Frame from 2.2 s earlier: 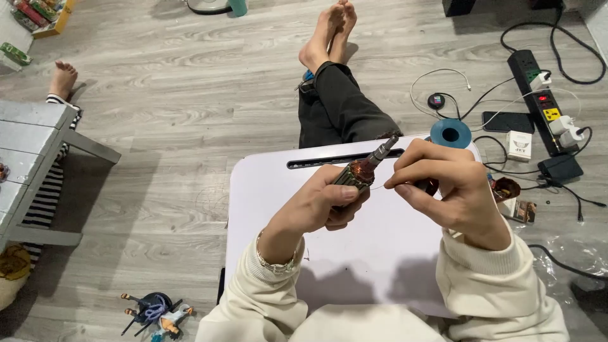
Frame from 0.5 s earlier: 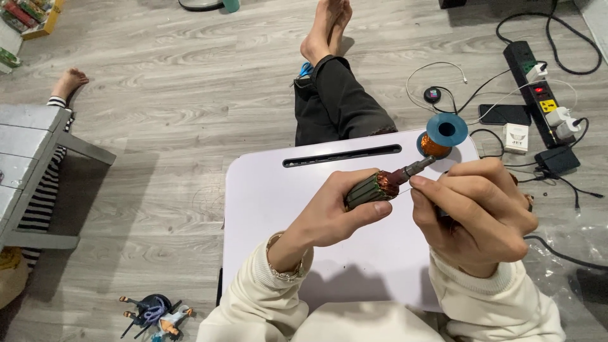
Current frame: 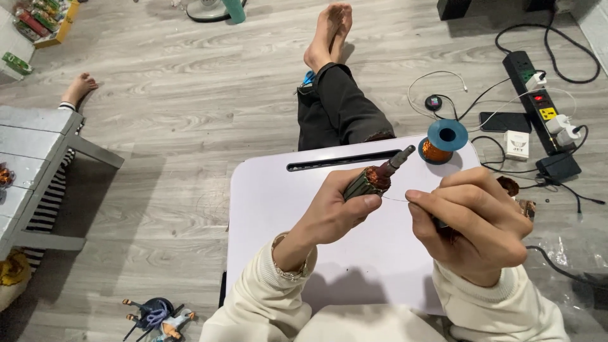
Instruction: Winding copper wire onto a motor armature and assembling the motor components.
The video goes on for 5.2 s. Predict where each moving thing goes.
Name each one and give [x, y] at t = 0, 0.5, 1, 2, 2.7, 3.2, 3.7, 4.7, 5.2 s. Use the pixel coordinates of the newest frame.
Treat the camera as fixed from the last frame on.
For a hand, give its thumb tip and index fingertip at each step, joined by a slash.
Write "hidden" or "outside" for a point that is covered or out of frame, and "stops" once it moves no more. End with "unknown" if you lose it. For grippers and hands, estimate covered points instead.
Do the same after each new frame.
motor armature with steel shaft: [369, 183] [362, 186] [373, 215] [349, 183] [343, 177] [343, 175] [347, 178] [357, 187] [345, 188]
small grey core wound with copper wire: [440, 221] [446, 208] [427, 193] [379, 215] [403, 219] [405, 212] [410, 210] hidden hidden
left hand: [378, 200]/[377, 198] [358, 201]/[369, 207] [373, 230]/[369, 237] [364, 195]/[342, 189] [354, 179]/[333, 189] [353, 180]/[334, 187] [357, 182]/[336, 187] [362, 193]/[340, 188] [357, 202]/[357, 200]
right hand: [411, 197]/[413, 194] [409, 205]/[404, 195] [417, 210]/[405, 205] [368, 217]/[357, 180] [382, 197]/[370, 205] [384, 198]/[372, 213] [391, 198]/[377, 211] [355, 150]/[350, 163] [389, 132]/[378, 137]

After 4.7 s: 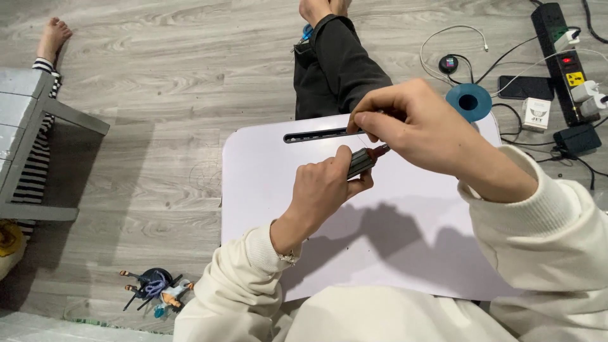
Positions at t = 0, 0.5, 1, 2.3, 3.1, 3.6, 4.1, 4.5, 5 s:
motor armature with steel shaft: [360, 161] [347, 165] [341, 175] [353, 171] [348, 164] [350, 174] [352, 181] [349, 180] [335, 172]
small grey core wound with copper wire: hidden hidden [444, 169] hidden [418, 212] [418, 202] [404, 194] [406, 190] [396, 190]
left hand: [366, 168]/[342, 164] [361, 181]/[361, 178] [348, 192]/[338, 196] [370, 185]/[351, 188] [357, 178]/[353, 183] [355, 191]/[346, 200] [351, 192]/[346, 214] [346, 191]/[341, 214] [332, 176]/[331, 202]
right hand: [361, 124]/[354, 138] [400, 100]/[387, 106] [428, 147]/[420, 157] [367, 150]/[378, 151] [388, 201]/[380, 200] [385, 195]/[376, 191] [376, 179]/[367, 193] [376, 177]/[369, 195] [372, 202]/[365, 176]

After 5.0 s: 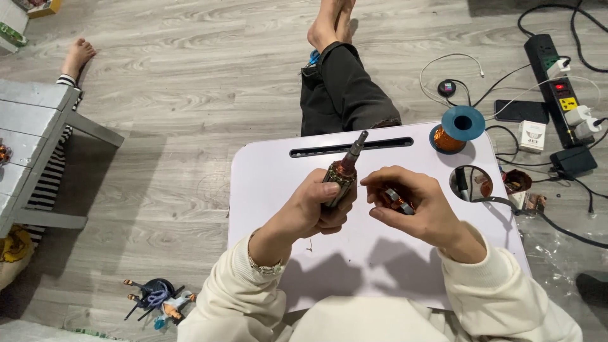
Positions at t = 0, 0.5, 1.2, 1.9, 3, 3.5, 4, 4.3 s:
motor armature with steel shaft: [338, 181] [340, 181] [319, 167] [336, 188] [299, 149] [283, 137] [234, 117] [215, 118]
small grey core wound with copper wire: [395, 199] [397, 208] [400, 202] [419, 201] [488, 225] [537, 260] [487, 240] [462, 246]
left hand: [336, 184]/[334, 210] [342, 186]/[336, 211] [321, 174]/[322, 196] [349, 195]/[343, 206] [310, 156]/[305, 167] [284, 141]/[294, 161] [230, 116]/[249, 133] [204, 121]/[225, 131]
right hand: [373, 211]/[366, 186] [374, 217]/[376, 186] [378, 207]/[377, 173] [392, 186]/[370, 178] [452, 220]/[447, 230] [499, 250]/[492, 260] [474, 259]/[455, 211] [460, 256]/[430, 210]

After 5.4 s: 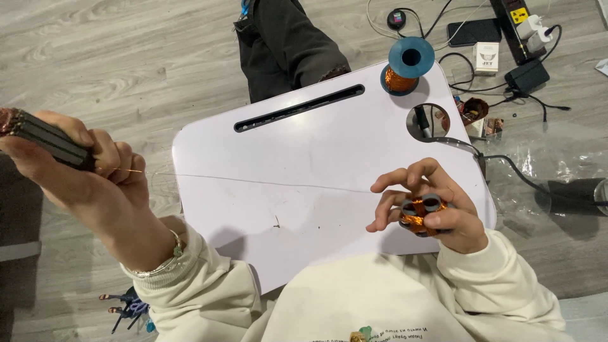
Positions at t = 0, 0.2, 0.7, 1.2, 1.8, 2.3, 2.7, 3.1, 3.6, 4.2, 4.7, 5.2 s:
motor armature with steel shaft: [46, 139] [51, 138] [64, 137] [54, 143] [66, 151] [92, 160] [89, 159] [192, 181] [228, 145] [208, 113] [217, 137] [230, 141]
small grey core wound with copper wire: [424, 214] [421, 208] [414, 178] [426, 181] [369, 182] [341, 178] [327, 180] [318, 148] outside [371, 157] [311, 173] [284, 98]
left hand: [7, 161]/[76, 148] [14, 161]/[79, 144] [28, 157]/[96, 147] [20, 170]/[81, 152] [35, 173]/[98, 156] [65, 169]/[136, 163] [68, 168]/[138, 162] [222, 178]/[228, 188] [244, 144]/[247, 165] [214, 109]/[225, 131] [238, 132]/[242, 145] [243, 138]/[256, 156]
right hand: [427, 221]/[410, 184] [413, 219]/[410, 175] [424, 160]/[410, 138] [433, 155]/[417, 139] [371, 196]/[357, 166] [319, 192]/[328, 180] [320, 189]/[311, 176] [303, 151]/[315, 150] outside [376, 188]/[352, 145] [308, 186]/[305, 169] [297, 106]/[291, 85]

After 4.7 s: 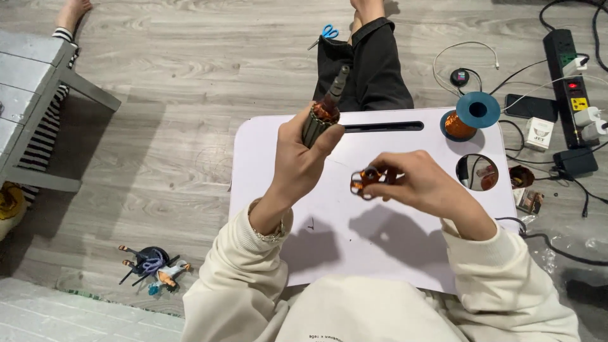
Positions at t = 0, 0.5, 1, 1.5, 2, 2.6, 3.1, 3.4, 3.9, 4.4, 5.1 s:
motor armature with steel shaft: [320, 123] [328, 130] [330, 132] [343, 141] [355, 144] [356, 144] [365, 150] [373, 157] [369, 159] [364, 164] [358, 195]
small grey core wound with copper wire: [371, 181] [379, 108] [359, 190] [358, 188] [384, 185] [394, 187] [424, 152] [429, 149] [418, 152] [424, 164] [413, 197]
left hand: [344, 123]/[334, 137] [344, 129]/[342, 150] [344, 131]/[345, 150] [360, 149]/[361, 149] [339, 138]/[369, 155] [344, 148]/[375, 142] [355, 145]/[372, 166] [363, 148]/[381, 176] [380, 175]/[378, 182] [372, 175]/[360, 189] [365, 202]/[345, 216]
right hand: [367, 192]/[366, 177] [391, 117]/[387, 98] [366, 196]/[349, 176] [362, 207]/[355, 184] [391, 202]/[377, 170] [396, 208]/[389, 171] [408, 172]/[438, 130] [407, 154]/[445, 132] [403, 144]/[423, 149] [403, 162]/[439, 127] [394, 197]/[400, 194]

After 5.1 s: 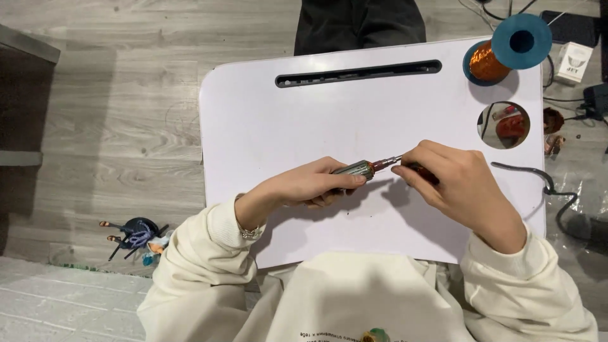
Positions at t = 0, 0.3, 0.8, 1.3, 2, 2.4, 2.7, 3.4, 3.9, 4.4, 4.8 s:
motor armature with steel shaft: [353, 171] [353, 180] [342, 186] [343, 187] [348, 182] [354, 177] [355, 176] [357, 176] [360, 175] stops
small grey core wound with copper wire: [421, 171] [413, 170] [393, 180] [390, 181] [386, 184] [390, 178] [392, 178] [395, 177] [397, 176] [398, 169] [399, 169]
left hand: [361, 179]/[338, 197] [357, 189]/[338, 205] [349, 198]/[331, 209] [350, 202]/[331, 208] [334, 157]/[341, 174] [332, 181]/[343, 180] [331, 182]/[346, 179] [326, 187]/[346, 175] [327, 191]/[350, 172] [331, 182]/[346, 167] [333, 183]/[344, 170]
right hand: [398, 171]/[404, 167] [396, 167]/[400, 164] [381, 183]/[375, 173] [357, 196]/[341, 186] [363, 187]/[347, 174] [369, 183]/[351, 169] [369, 183]/[352, 171] [372, 183]/[355, 170] [375, 181]/[359, 172] [379, 175]/[360, 167] [378, 176]/[360, 167]

